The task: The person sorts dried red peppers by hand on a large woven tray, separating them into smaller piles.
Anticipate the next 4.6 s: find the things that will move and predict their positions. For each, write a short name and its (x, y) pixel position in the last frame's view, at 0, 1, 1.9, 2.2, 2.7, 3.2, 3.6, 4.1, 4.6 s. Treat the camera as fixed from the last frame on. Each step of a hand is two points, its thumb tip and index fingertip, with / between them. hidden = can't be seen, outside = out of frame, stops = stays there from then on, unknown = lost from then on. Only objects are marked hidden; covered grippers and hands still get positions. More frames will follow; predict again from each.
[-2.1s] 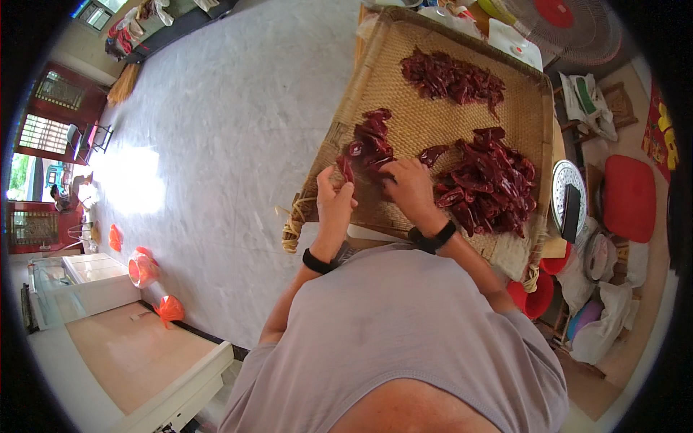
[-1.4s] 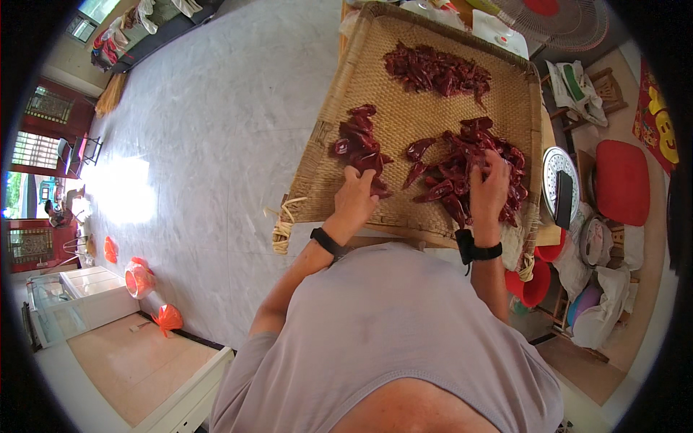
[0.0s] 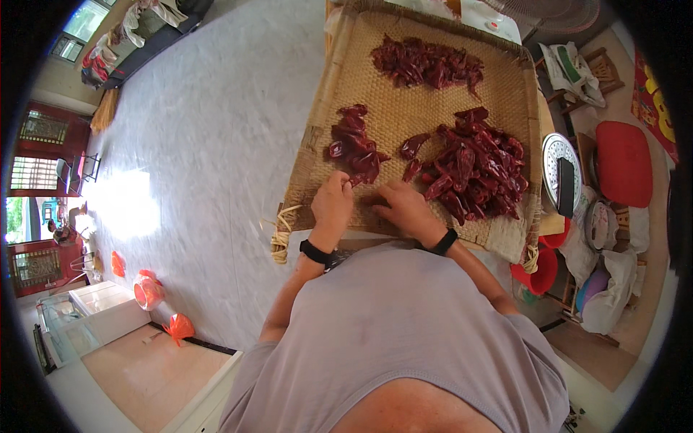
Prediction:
left hand: (347, 180)/(345, 175) (356, 181)/(352, 169) (367, 184)/(356, 172) (363, 180)/(353, 171) (353, 179)/(341, 161) (364, 175)/(355, 158) (355, 172)/(356, 163) (354, 168)/(351, 162) (368, 176)/(367, 171)
right hand: (380, 203)/(382, 192) (383, 176)/(388, 160) (373, 173)/(373, 153) (375, 169)/(369, 156) (411, 149)/(410, 145) (376, 172)/(380, 169) (372, 175)/(378, 162) (390, 180)/(394, 171) (387, 171)/(389, 164)

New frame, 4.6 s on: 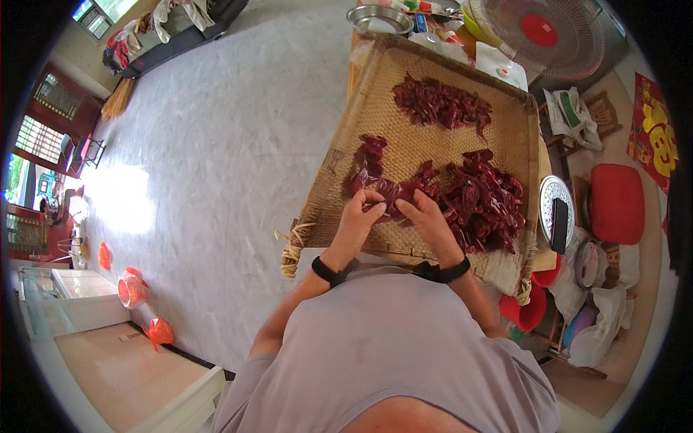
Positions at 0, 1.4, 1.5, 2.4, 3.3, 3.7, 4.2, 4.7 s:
small bunch of dried red peppers: (371, 149) (371, 149) (371, 149) (371, 149) (371, 149) (374, 153) (378, 181) (359, 207)
left hand: (383, 203)/(381, 198) (375, 221)/(375, 205) (373, 222)/(373, 209) (354, 197)/(347, 190) (379, 208)/(378, 198) (377, 216)/(374, 204) (376, 194)/(365, 181) (348, 183)/(369, 187)
right hand: (401, 200)/(402, 194) (378, 193)/(378, 188) (377, 197)/(377, 191) (379, 212)/(371, 202) (413, 186)/(414, 162) (375, 165)/(378, 131) (379, 189)/(377, 172) (364, 202)/(358, 192)

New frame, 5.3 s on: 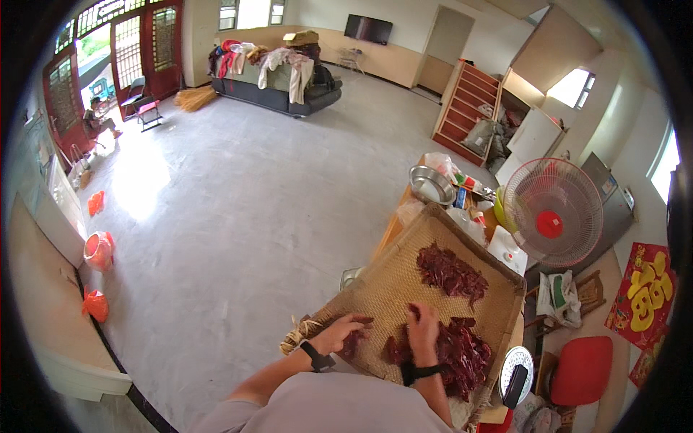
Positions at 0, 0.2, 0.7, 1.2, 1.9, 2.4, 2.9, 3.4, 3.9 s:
small bunch of dried red peppers: (352, 340) (356, 334) (362, 331) (359, 329) (367, 324) (375, 325) (392, 313) stops
left hand: (363, 322)/(369, 317) (364, 321)/(369, 318) (367, 324)/(374, 322) (366, 312)/(370, 314) (367, 313)/(367, 306) (372, 322)/(373, 315) (368, 349)/(377, 334) (369, 354)/(374, 340) (366, 352)/(373, 339)
right hand: (410, 313)/(414, 303) (432, 321)/(440, 314) (368, 329)/(368, 313) (426, 322)/(435, 311) (380, 332)/(381, 322) (389, 334)/(396, 321) (427, 324)/(432, 313) (432, 322)/(439, 315) (423, 336)/(432, 327)

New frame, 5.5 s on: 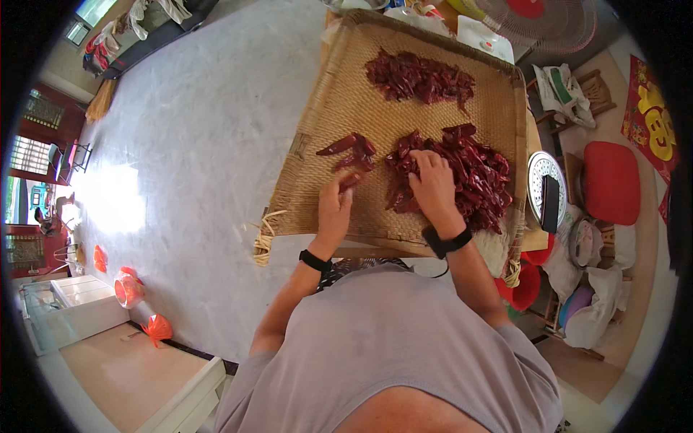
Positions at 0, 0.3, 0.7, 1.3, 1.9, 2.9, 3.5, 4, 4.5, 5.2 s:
tapered dried red pepper: (349, 181) (335, 165) (330, 169) (330, 169) (330, 169) hidden hidden hidden hidden hidden
dried red pepper: hidden hidden (355, 199) (341, 179) (350, 179) hidden hidden hidden hidden hidden
left hand: (352, 195)/(348, 175) (342, 190)/(324, 166) (366, 196)/(357, 176) (349, 190)/(333, 167) (357, 193)/(347, 172) (370, 192)/(366, 166) (340, 194)/(341, 179) (368, 207)/(373, 191) (384, 189)/(380, 171) (336, 150)/(331, 138)
right hand: (406, 174)/(407, 155) (419, 164)/(422, 155) (359, 189)/(362, 179) (417, 162)/(421, 149) (402, 164)/(405, 144) (385, 180)/(386, 180) (408, 146)/(405, 128) (413, 176)/(407, 161) (404, 180)/(404, 165) (412, 168)/(409, 160)

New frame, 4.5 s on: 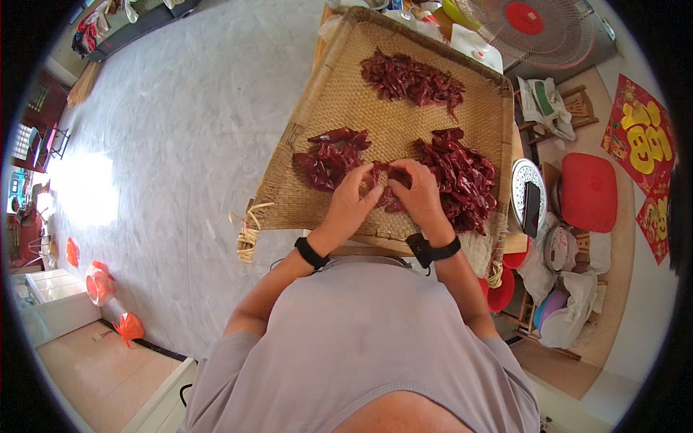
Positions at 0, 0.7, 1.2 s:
left hand: (375, 186)/(371, 169) (329, 144)/(324, 131) (360, 205)/(361, 193)
right hand: (394, 179)/(395, 164) (400, 168)/(397, 160) (388, 147)/(392, 143)

